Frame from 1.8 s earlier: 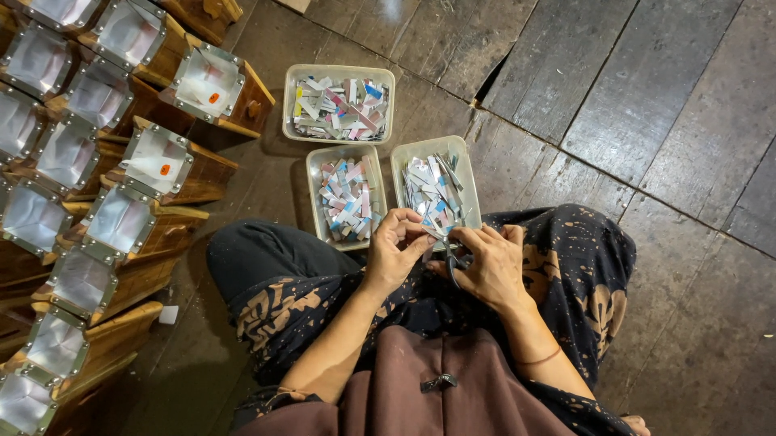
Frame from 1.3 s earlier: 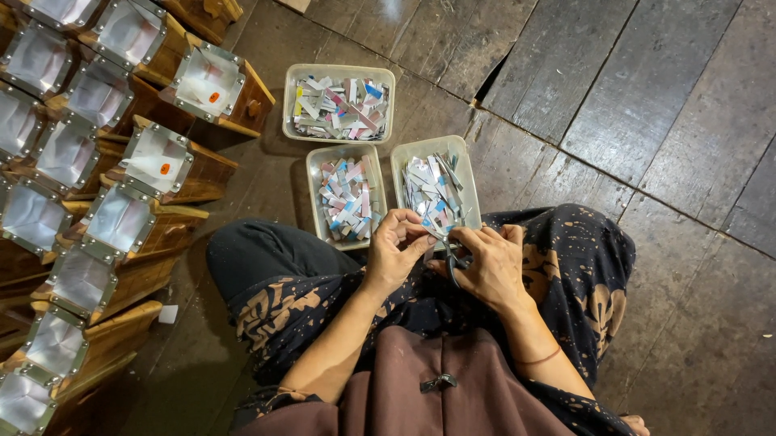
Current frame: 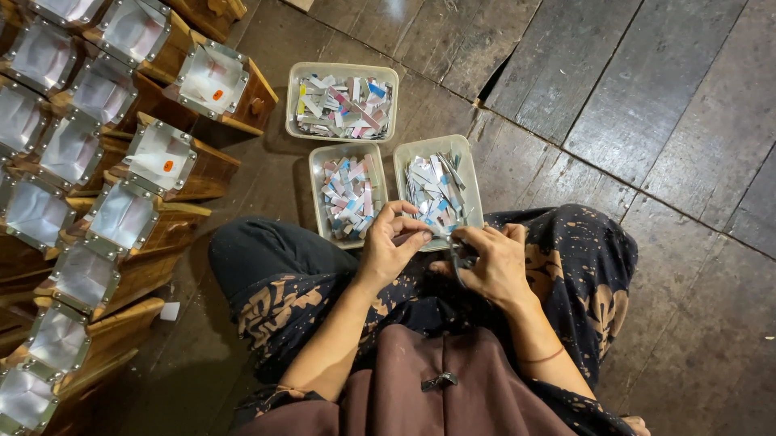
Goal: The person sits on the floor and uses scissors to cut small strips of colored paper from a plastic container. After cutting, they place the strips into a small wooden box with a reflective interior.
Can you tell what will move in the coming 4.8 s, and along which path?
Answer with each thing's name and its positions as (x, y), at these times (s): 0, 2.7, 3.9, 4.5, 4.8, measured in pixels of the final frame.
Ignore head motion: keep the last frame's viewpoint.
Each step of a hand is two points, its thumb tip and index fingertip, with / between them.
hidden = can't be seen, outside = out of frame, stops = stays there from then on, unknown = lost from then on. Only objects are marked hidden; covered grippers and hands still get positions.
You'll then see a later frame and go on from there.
small black-handled scissors: (453, 249) (482, 236) (474, 242) (458, 248) (452, 249)
small colored paper strip: hidden hidden (445, 231) (431, 239) (431, 238)
left hand: (431, 233)/(416, 211) (303, 419)/(300, 419) (440, 236)/(443, 218) (432, 229)/(423, 208) (433, 235)/(418, 214)
right hand: (443, 269)/(451, 242) (458, 236)/(482, 221) (444, 247)/(458, 228) (437, 263)/(456, 235) (437, 269)/(454, 238)

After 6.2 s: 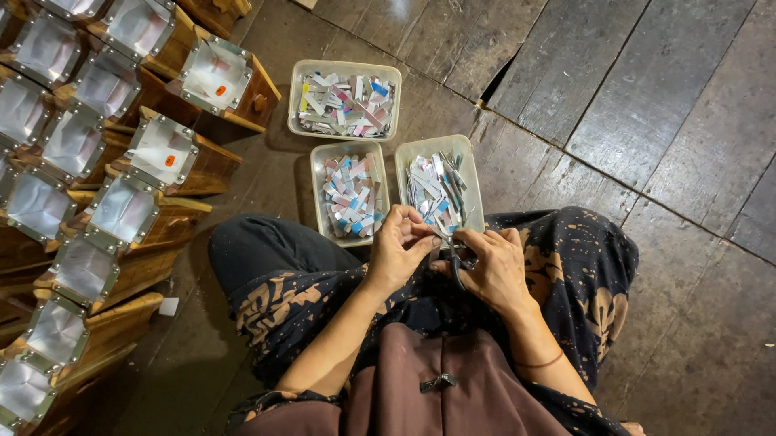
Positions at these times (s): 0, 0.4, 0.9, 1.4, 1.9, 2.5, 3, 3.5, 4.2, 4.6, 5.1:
left hand: (440, 239)/(419, 220) (442, 236)/(418, 218) (435, 240)/(418, 214) (428, 245)/(421, 221) (429, 246)/(422, 222) (420, 225)/(411, 221) (431, 234)/(421, 210) (435, 240)/(419, 219) stops
right hand: (449, 269)/(454, 241) (452, 267)/(453, 239) (437, 272)/(455, 242) (452, 272)/(446, 244) (439, 272)/(449, 245) (440, 268)/(457, 242) (443, 268)/(450, 242) (440, 270)/(451, 241) (452, 274)/(449, 243) (431, 272)/(452, 239) (443, 266)/(455, 237)

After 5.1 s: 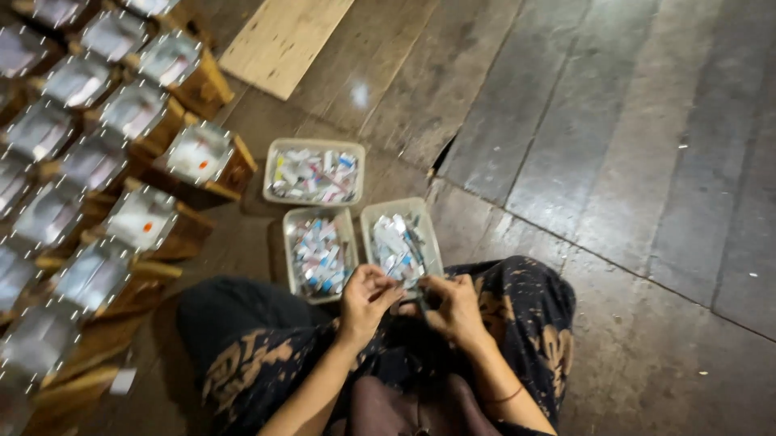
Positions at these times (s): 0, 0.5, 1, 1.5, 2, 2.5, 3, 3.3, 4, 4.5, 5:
small black-handled scissors: (421, 294) (414, 304) (415, 306) (416, 305) (450, 282) (446, 282) (425, 296) (414, 301) (413, 303) (414, 305) (421, 299)
left hand: (404, 290)/(385, 275) (394, 291)/(381, 276) (394, 296)/(382, 281) (394, 296)/(379, 281) (362, 262)/(366, 252) (402, 281)/(410, 267) (394, 282)/(390, 274) (398, 287)/(397, 280) (405, 292)/(401, 285) stops
right hand: (409, 317)/(418, 288) (414, 326)/(413, 295) (403, 325)/(415, 296) (405, 323)/(413, 296) (422, 287)/(440, 271) (422, 290)/(438, 273) (408, 310)/(420, 284) (405, 321)/(412, 293) (408, 322)/(412, 293) (412, 322)/(413, 294) (412, 316)/(418, 289)

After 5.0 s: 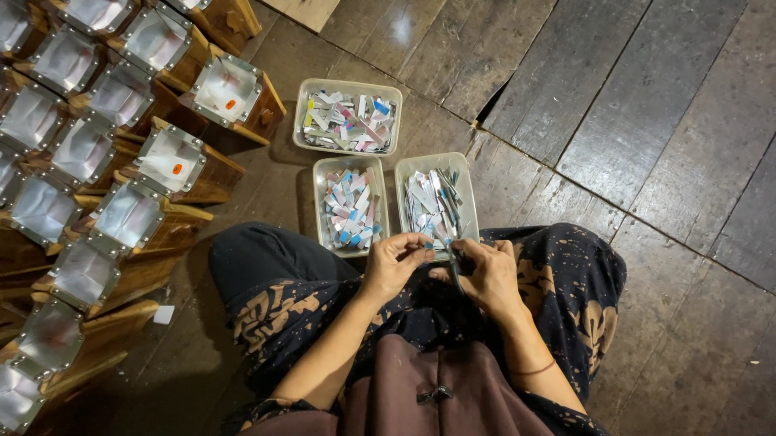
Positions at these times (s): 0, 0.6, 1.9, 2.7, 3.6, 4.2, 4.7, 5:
small blue-tipped paper strip: (438, 248) (426, 249) (421, 235) (426, 246) stops
left hand: (436, 249)/(433, 241) (424, 258)/(421, 224) (410, 234)/(404, 227) (424, 249)/(416, 224) (430, 253)/(414, 233) (428, 251)/(414, 227) (427, 258)/(418, 233) (428, 258)/(419, 233)
right hand: (442, 276)/(451, 249) (430, 289)/(446, 257) (434, 280)/(451, 252) (431, 283)/(446, 255) (444, 281)/(445, 254) (439, 279)/(451, 251) (431, 286)/(444, 256) (432, 288)/(445, 257)

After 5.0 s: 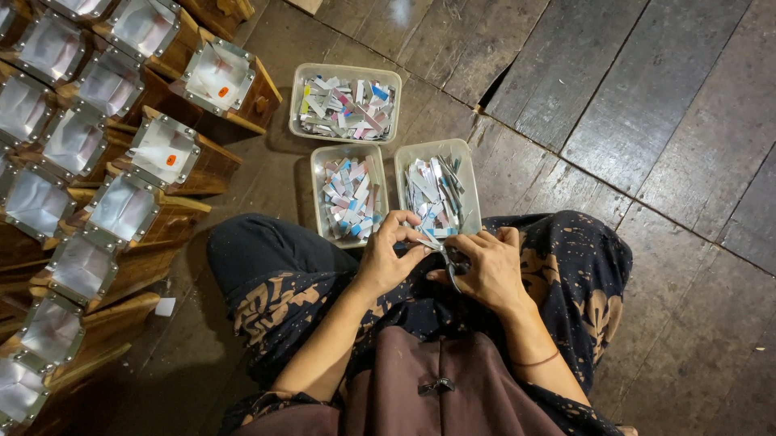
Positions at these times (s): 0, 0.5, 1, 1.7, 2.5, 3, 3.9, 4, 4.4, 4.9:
small black-handled scissors: (447, 256) (456, 248) (442, 246) (488, 138) (571, 57) stops
wooden box with reflective interior: hidden outside outside outside outside outside outside outside (655, 50) (521, 187)
left hand: (428, 249)/(419, 224) (415, 240)/(414, 228) (444, 242)/(452, 225) (497, 150)/(478, 156) (585, 4)/outside outside (593, 1)/outside outside (643, 20)/outside (488, 146)/(501, 116)
right hand: (433, 279)/(446, 247) (455, 262)/(453, 236) (443, 263)/(447, 229) (609, 198)/(621, 188) outside outside outside outside (706, 75)/(701, 49) (559, 247)/(547, 219)

